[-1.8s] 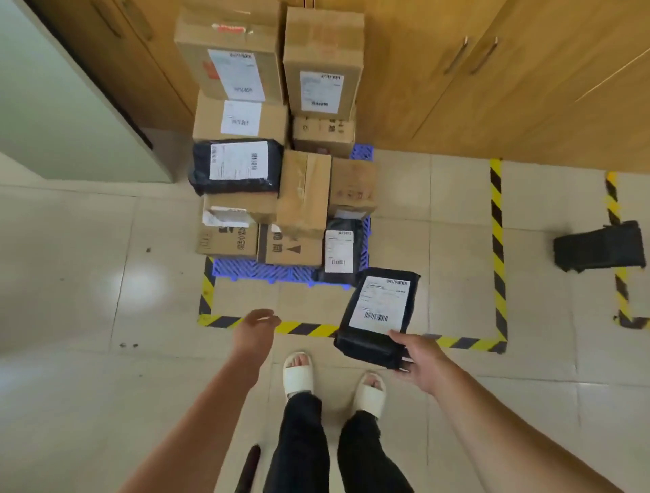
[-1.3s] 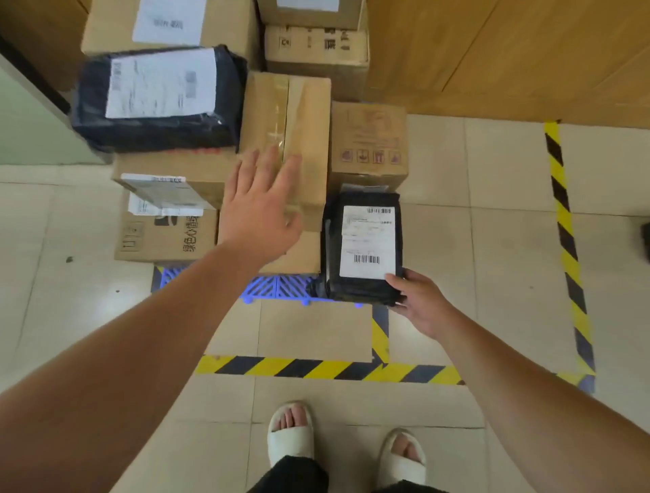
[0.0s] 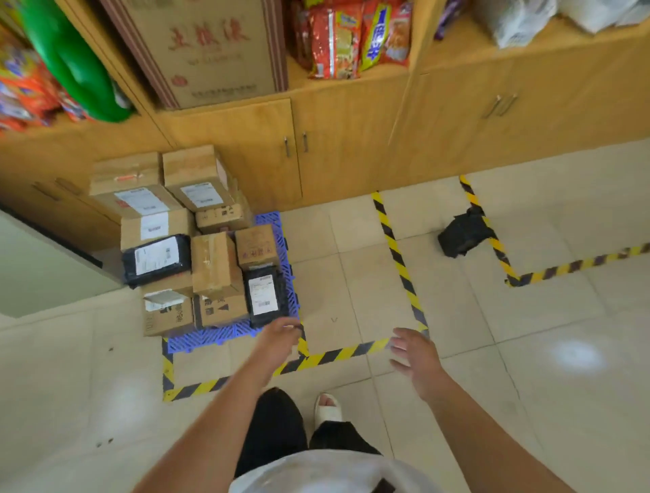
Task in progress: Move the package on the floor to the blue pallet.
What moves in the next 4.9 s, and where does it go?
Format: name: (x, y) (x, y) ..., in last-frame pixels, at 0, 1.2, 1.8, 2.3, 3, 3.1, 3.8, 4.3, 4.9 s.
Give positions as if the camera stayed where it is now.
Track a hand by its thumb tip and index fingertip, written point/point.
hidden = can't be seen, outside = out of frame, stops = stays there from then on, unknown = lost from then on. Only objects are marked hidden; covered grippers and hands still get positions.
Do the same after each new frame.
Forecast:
black plastic mailer with white label: (461, 237) (461, 237) (461, 237) (459, 230) (454, 228) (454, 221) (578, 185) (598, 243) (457, 310)
left hand: (299, 335)/(303, 326) (522, 176)/(520, 180) (514, 206)/(503, 204) (483, 225)/(464, 216) (468, 221)/(449, 215) (471, 216)/(450, 211) (616, 185)/(572, 162) outside/(622, 218) (532, 365)/(462, 355)
right hand: (391, 330)/(391, 335) (637, 193)/(623, 199) (575, 203)/(573, 200) (542, 232)/(538, 236) (531, 218)/(524, 222) (536, 207)/(530, 210) (605, 156)/(576, 136) (632, 212)/(583, 209) (511, 318)/(477, 314)

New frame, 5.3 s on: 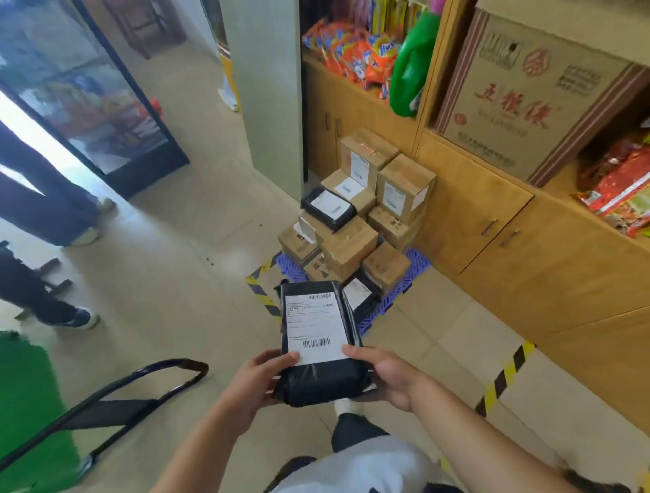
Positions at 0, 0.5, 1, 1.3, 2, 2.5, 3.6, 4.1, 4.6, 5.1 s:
black plastic mailer with white label: (320, 341) (310, 284) (346, 307) (350, 288) stops
black plastic mailer with white label: (594, 484) (594, 484) (594, 484) (594, 484) (594, 484) (594, 484) (594, 484) (594, 484) outside outside
left hand: (301, 357)/(294, 351) (295, 272)/(292, 281) (325, 257)/(336, 236) (330, 265)/(348, 245) (330, 261)/(347, 243) (347, 311)/(359, 310) outside outside outside/(606, 488) outside
right hand: (340, 349)/(336, 356) (315, 302)/(312, 304) (335, 319)/(339, 323) (341, 304)/(347, 301) (344, 305)/(353, 309) (371, 355)/(370, 347) outside outside outside outside

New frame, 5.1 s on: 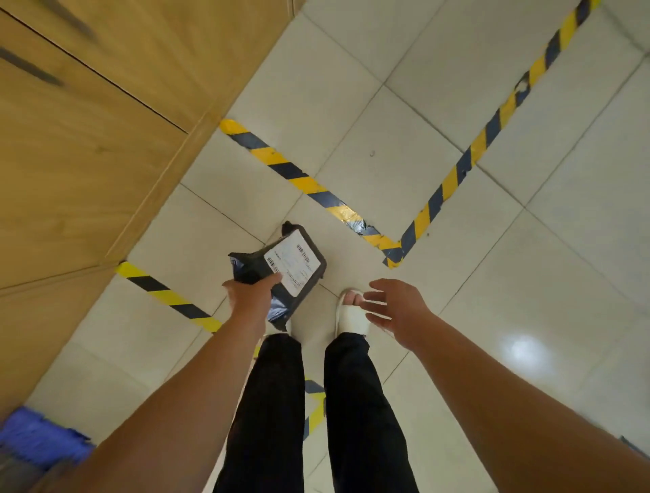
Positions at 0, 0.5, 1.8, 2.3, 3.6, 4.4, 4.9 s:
black plastic mailer with white label: (281, 272) (91, 440) outside outside outside outside outside

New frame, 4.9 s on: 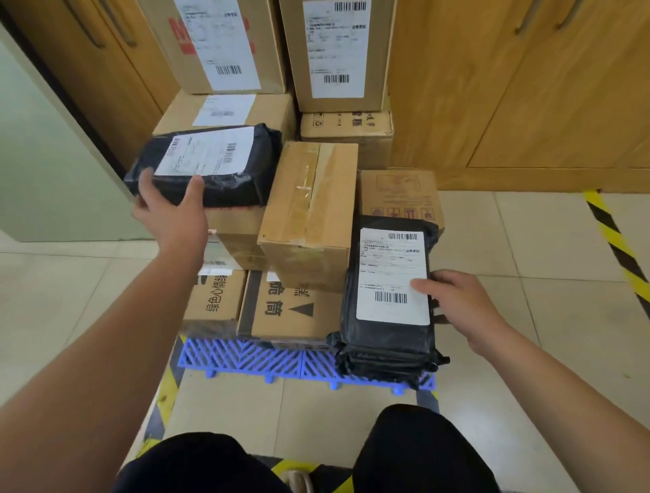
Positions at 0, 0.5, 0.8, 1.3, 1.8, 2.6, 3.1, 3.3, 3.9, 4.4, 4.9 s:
left hand: (198, 178)/(159, 171) (298, 229)/(260, 228) (356, 253)/(324, 208) (346, 251)/(323, 208) (260, 205)/(220, 180) (148, 101)/(163, 135) (165, 112)/(172, 141) (169, 110)/(174, 138) (203, 123)/(182, 97) (214, 35)/outside (208, 64)/outside
right hand: (413, 282)/(410, 281) (386, 281)/(396, 257) (446, 213)/(440, 225) (420, 219)/(411, 220) (430, 186)/(449, 181) (281, 167)/(317, 141) (283, 175)/(316, 147) (284, 175)/(316, 145) (291, 119)/(327, 67) (344, 16)/outside (331, 23)/outside

